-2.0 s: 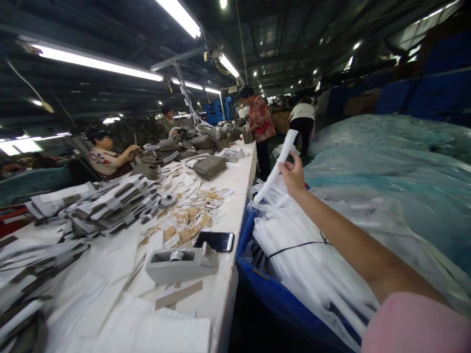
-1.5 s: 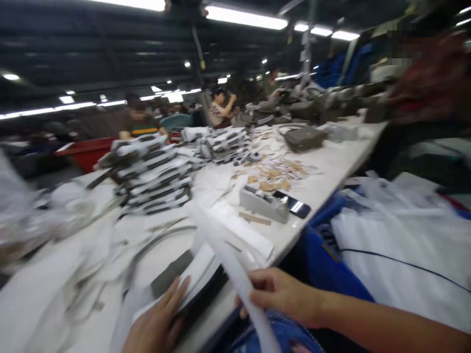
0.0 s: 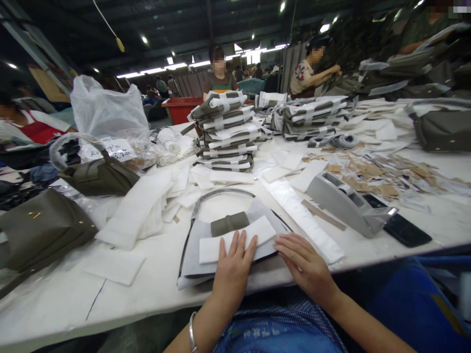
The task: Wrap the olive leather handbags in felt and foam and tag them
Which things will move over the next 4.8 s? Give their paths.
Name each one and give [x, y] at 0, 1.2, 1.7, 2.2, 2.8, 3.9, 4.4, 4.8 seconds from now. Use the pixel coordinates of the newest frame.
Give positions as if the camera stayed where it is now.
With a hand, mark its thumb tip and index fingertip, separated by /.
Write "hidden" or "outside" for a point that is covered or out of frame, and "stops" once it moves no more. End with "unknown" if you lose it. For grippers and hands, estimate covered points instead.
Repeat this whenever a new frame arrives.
olive handbag covered in felt and foam: [231, 238] [222, 240] [217, 232] [216, 229] [221, 222] [223, 236] [229, 248] [230, 252]
translucent white tissue strip: hidden hidden hidden [290, 247] [284, 254] [266, 289] [259, 239] [255, 215]
left hand: [243, 256]/[255, 237] [229, 252]/[236, 233] [218, 244]/[217, 223] [216, 242]/[212, 221] [218, 242]/[215, 222] [224, 248]/[238, 230] [243, 268]/[254, 258] [243, 282]/[255, 272]
right hand: [285, 254]/[273, 245] [286, 236]/[280, 231] [301, 214]/[295, 215] [269, 227]/[262, 216] [285, 166]/[284, 165] [246, 269]/[242, 249] [253, 225]/[246, 224] [246, 217]/[254, 215]

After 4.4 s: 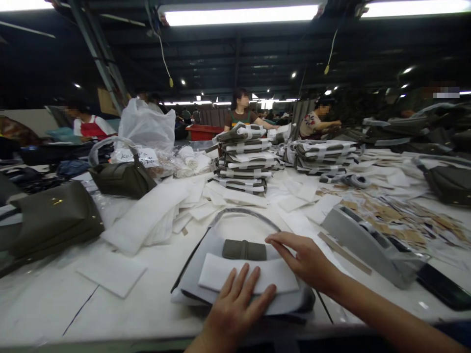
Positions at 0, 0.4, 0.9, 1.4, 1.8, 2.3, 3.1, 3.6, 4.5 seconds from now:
olive handbag covered in felt and foam: [245, 270] [246, 274] [244, 272] [244, 268] [242, 257] [242, 255] [241, 258] [241, 256] [238, 261]
translucent white tissue strip: [274, 268] [269, 240] [270, 239] [269, 227] [254, 246] [265, 315] [265, 225] [263, 217] [271, 267]
left hand: [259, 297]/[274, 285] [260, 315]/[276, 303] [258, 310]/[275, 298] [257, 297]/[272, 285] [252, 281]/[268, 265] [250, 280]/[267, 263] [254, 282]/[268, 269] [255, 283]/[268, 270] [249, 281]/[258, 265]
right hand: [274, 245]/[267, 244] [259, 241]/[268, 240] [267, 231]/[268, 232] [276, 234]/[273, 205] [283, 327]/[270, 310] [279, 340]/[275, 344] [259, 220]/[260, 217] [255, 217]/[259, 206] [287, 278]/[278, 281]

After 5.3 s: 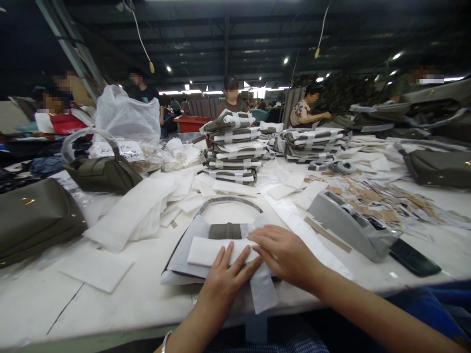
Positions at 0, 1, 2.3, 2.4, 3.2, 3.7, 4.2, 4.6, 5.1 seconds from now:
translucent white tissue strip: [261, 275] [262, 270] [257, 298] [258, 307] [260, 285] [259, 249] [263, 254] [262, 261] [267, 315]
right hand: [256, 251]/[247, 244] [257, 245]/[253, 244] [263, 328]/[249, 322] [263, 332]/[251, 326] [263, 307]/[251, 291] [252, 235]/[251, 238] [274, 252]/[261, 246] [268, 325]/[250, 322] [275, 350]/[258, 345]

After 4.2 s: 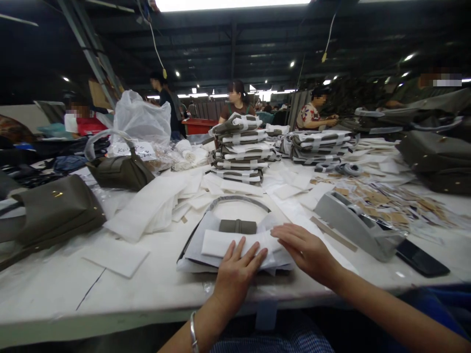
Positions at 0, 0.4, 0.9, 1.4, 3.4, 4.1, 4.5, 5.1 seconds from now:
translucent white tissue strip: [269, 247] [269, 255] [275, 302] [268, 248] hidden [267, 241] [265, 244] [266, 246]
black smartphone: [421, 259] [421, 259] [421, 259] [421, 259] [421, 259] [411, 242] [419, 255] [419, 255]
piece of clear tape: hidden hidden hidden hidden hidden hidden [303, 245] [261, 240]
right hand: [281, 243]/[268, 238] [275, 310]/[258, 306] [282, 327]/[266, 323] [267, 243]/[258, 244] [392, 202]/[398, 213] [400, 245]/[410, 256] [306, 245]/[303, 248] [261, 240]/[260, 236]

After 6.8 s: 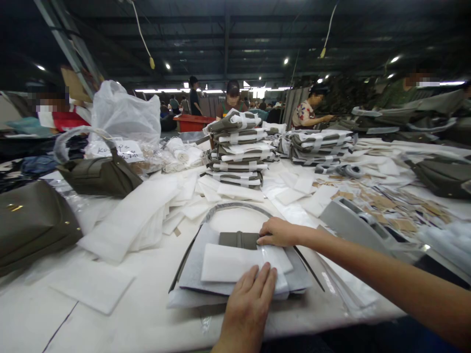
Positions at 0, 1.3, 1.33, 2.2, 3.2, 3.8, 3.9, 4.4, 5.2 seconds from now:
olive handbag covered in felt and foam: [239, 258] [253, 244] [253, 243] [241, 237] [260, 229] [276, 263] [277, 264] [272, 269] [274, 264]
translucent white tissue strip: [274, 263] [283, 234] [281, 233] [260, 221] [289, 214] hidden hidden hidden [315, 256]
translucent white tissue strip: hidden hidden hidden hidden [272, 311] [239, 244] [238, 242] [237, 245] [243, 265]
left hand: [268, 290]/[275, 271] [219, 282]/[233, 261] [220, 284]/[231, 261] [213, 282]/[207, 260] [221, 269]/[227, 250] [251, 305]/[265, 291] [251, 313]/[264, 297] [251, 316]/[264, 300] [252, 314]/[264, 295]
right hand: [258, 243]/[261, 242] [280, 281]/[277, 268] [278, 281]/[274, 265] [305, 234]/[301, 235] [244, 268]/[233, 256] [258, 225]/[257, 225] [248, 226]/[253, 228] [229, 221]/[233, 223] [248, 277]/[239, 278]

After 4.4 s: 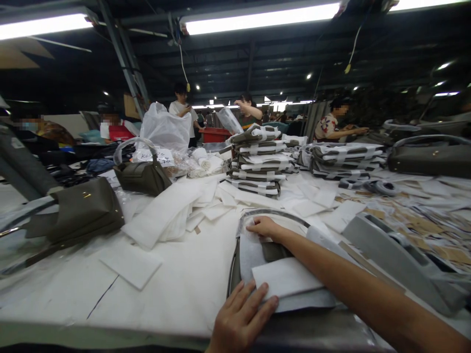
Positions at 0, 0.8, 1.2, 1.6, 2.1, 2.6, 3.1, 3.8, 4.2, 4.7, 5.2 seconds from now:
translucent white tissue strip: hidden [331, 265] [332, 276] [331, 275] [329, 275] [330, 277] [330, 266] [328, 269] stops
translucent white tissue strip: [252, 250] [258, 260] [265, 294] [267, 320] [268, 320] [262, 274] [260, 267] [258, 273] [258, 277] [260, 350] outside
left hand: [263, 312]/[277, 300] [264, 311]/[276, 295] [263, 314]/[268, 293] [251, 306]/[262, 287] [260, 311]/[265, 288] [274, 340]/[266, 290] [258, 308]/[271, 293] stops
right hand: [245, 226]/[248, 228] [262, 270]/[254, 270] [280, 316]/[266, 315] [277, 338]/[264, 333] [277, 332]/[269, 292] [274, 308]/[263, 287] [269, 268]/[263, 251] [257, 268]/[251, 260] [298, 336]/[278, 323] outside outside

